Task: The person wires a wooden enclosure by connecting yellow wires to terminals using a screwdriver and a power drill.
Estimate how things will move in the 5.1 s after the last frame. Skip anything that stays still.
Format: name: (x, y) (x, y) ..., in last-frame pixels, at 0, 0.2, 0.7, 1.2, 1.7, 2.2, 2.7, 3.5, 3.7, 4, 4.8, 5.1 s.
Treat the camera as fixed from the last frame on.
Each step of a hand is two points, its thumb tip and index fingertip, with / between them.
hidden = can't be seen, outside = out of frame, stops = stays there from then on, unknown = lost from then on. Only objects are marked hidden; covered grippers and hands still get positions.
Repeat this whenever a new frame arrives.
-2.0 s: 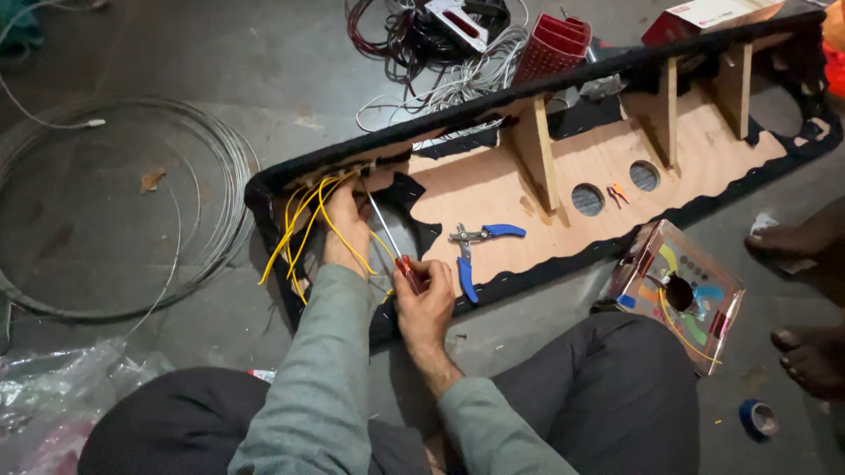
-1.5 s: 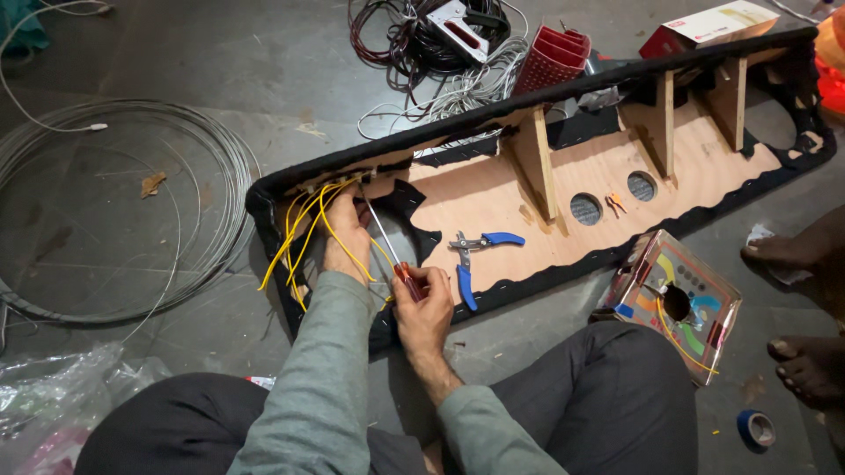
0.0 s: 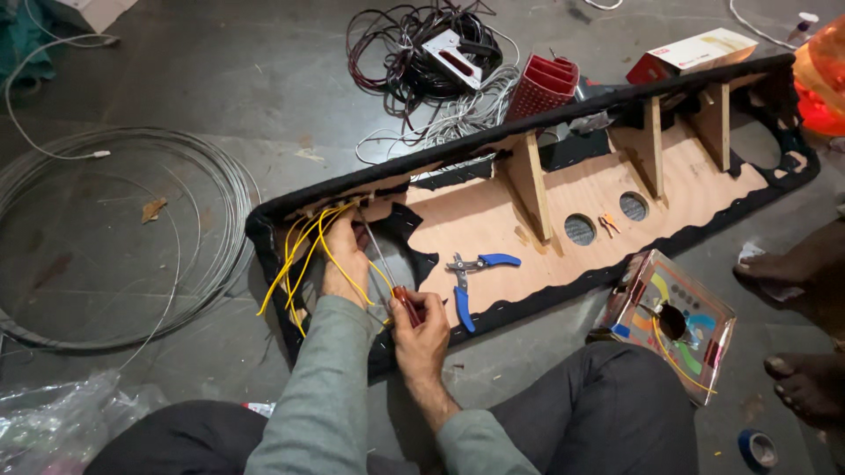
right hand: (395, 299)/(407, 296) (394, 299)/(407, 297) (401, 293)/(409, 295) (413, 283)/(402, 293) (402, 290)/(393, 299) (389, 305)/(402, 295) stops

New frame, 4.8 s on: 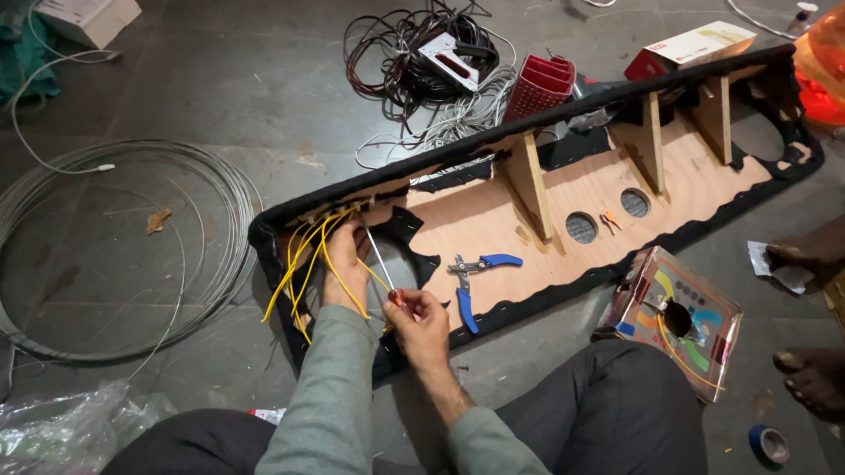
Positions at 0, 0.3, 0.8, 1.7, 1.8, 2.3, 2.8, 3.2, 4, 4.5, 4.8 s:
red-handled screwdriver: (391, 286) (392, 286) (392, 283) (391, 281) (393, 280) (395, 280) (399, 284) (403, 288) (408, 284) (407, 287) (402, 291)
bunch of yellow wires: (312, 255) (311, 256) (310, 254) (307, 266) (316, 249) (335, 251) stops
left hand: (355, 221)/(356, 217) (355, 220)/(356, 215) (357, 220)/(356, 216) (372, 226)/(335, 219) (369, 228)/(329, 190) (358, 210)/(341, 177) (358, 212)/(343, 186) (359, 210)/(341, 186) (352, 212)/(341, 186) stops
right hand: (390, 301)/(396, 295) (392, 303)/(395, 295) (401, 296)/(392, 299) (392, 309)/(408, 287) (391, 305)/(405, 287) (398, 301)/(405, 293) (400, 303)/(411, 293) (412, 298)/(411, 297) (412, 301)/(416, 297) (405, 304)/(414, 297) (405, 298)/(407, 300)

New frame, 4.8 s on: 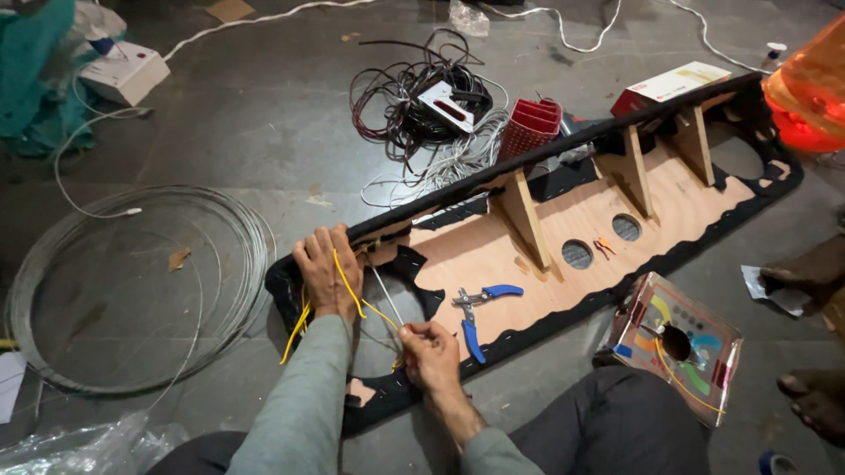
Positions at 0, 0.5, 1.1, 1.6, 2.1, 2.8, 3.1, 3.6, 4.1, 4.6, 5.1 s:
red-handled screwdriver: (400, 321) (393, 318) (387, 320) (392, 324) (392, 319) (395, 318) (396, 318) (393, 319) (383, 322) (436, 303) (507, 329)
left hand: (346, 246)/(340, 227) (349, 251)/(339, 228) (350, 248)/(338, 228) (344, 250)/(340, 230) (351, 253)/(339, 229) (345, 254)/(340, 229) (344, 249)/(338, 228) (347, 252)/(339, 232) (339, 248)/(337, 232) (338, 256)/(335, 221) (329, 298)/(323, 272)
right hand: (403, 328)/(405, 330) (396, 332)/(403, 329) (402, 326)/(393, 339) (391, 334)/(402, 323) (397, 336)/(401, 317) (397, 336)/(402, 316) (400, 328)/(402, 318) (393, 329)/(400, 318) (395, 331)/(386, 340) (446, 305)/(444, 305) (468, 312)/(472, 293)

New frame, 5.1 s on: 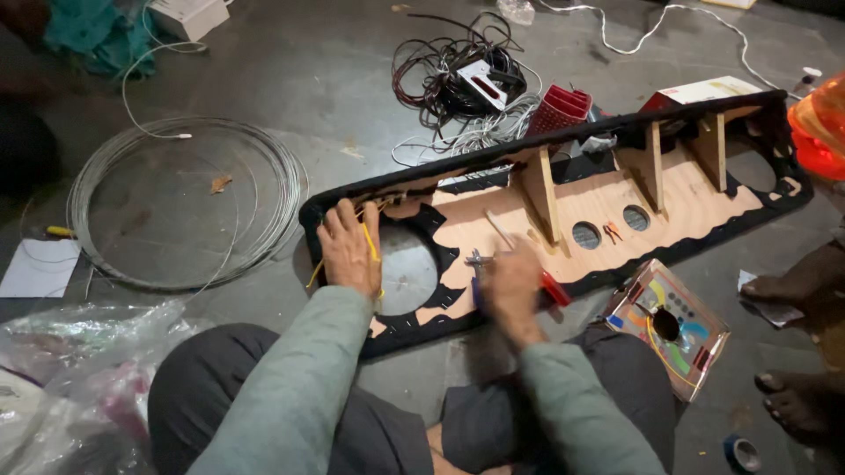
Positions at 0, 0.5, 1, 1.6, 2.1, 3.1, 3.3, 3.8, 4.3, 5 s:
bunch of yellow wires: (364, 244) (347, 239) (347, 243) (350, 240) (382, 250) (389, 253) (389, 263) (383, 271) (359, 267) (390, 252)
long wooden speaker enclosure with black trim: (548, 215) (544, 211) (544, 211) (544, 211) (549, 215) (568, 218) (561, 214) (551, 211) stops
left hand: (367, 227)/(364, 204) (375, 269)/(355, 270) (382, 278)/(366, 279) (388, 291)/(372, 285) (370, 216)/(353, 224) (371, 213)/(372, 199) (369, 212)/(369, 197) (358, 212)/(360, 198) (362, 210)/(361, 195) (366, 200)/(360, 185)
right hand: (488, 263)/(495, 246) (372, 222)/(371, 230) (372, 238)/(380, 244) (374, 220)/(389, 219) (387, 270)/(394, 280) (396, 242)/(391, 253) (393, 277)/(383, 282) (440, 288)/(442, 276) (348, 237)/(343, 233) (385, 248)/(378, 263)

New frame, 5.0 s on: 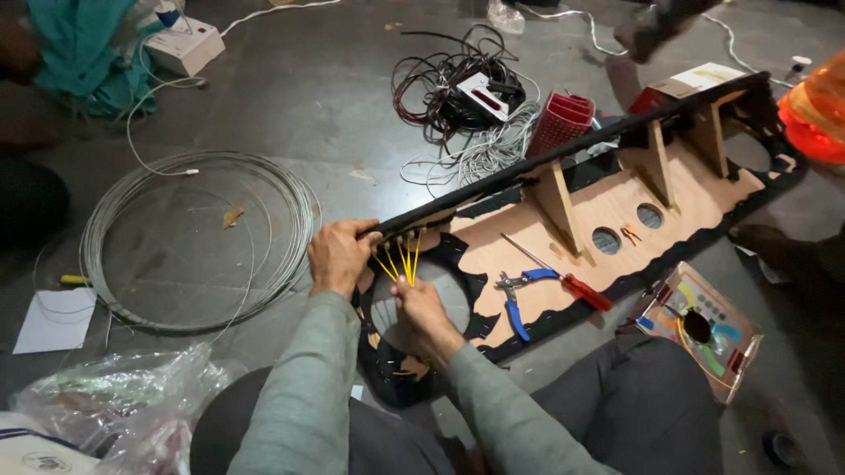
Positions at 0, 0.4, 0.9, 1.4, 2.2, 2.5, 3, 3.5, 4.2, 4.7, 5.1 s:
bunch of yellow wires: (404, 281) (411, 285) (415, 291) (418, 296) (404, 295) (408, 302) (413, 286) (406, 292) stops
right hand: (399, 278)/(393, 294) (409, 291)/(403, 305) (420, 308)/(414, 327) (437, 327)/(434, 351) (419, 234)/(413, 251) (390, 249)/(382, 255) (404, 255)/(396, 273) (416, 244)/(420, 250) (411, 245)/(413, 248) (397, 244)/(412, 239) (401, 246)/(406, 245)

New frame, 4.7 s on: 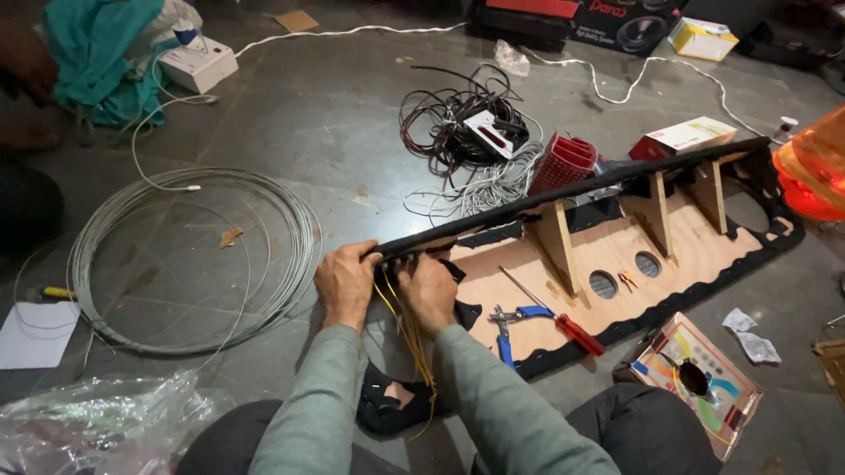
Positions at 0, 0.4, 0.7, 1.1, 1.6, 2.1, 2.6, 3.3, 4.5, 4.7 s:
bunch of yellow wires: (404, 321) (405, 317) (407, 315) (400, 318) (405, 308) (402, 316) (392, 306) (406, 306) (382, 326) (385, 297)
long wooden speaker enclosure with black trim: (561, 269) (557, 266) (560, 268) (560, 266) (560, 266) (562, 269) (558, 266) (583, 270) (533, 268) (532, 269)
right hand: (400, 268)/(415, 263) (404, 270)/(408, 269) (407, 280)/(417, 279) (392, 271)/(402, 266) (396, 294)/(406, 294) (383, 273)/(391, 276) (382, 282)/(391, 285) (379, 325)/(386, 324) (356, 287)/(369, 285) (369, 315)/(379, 317)

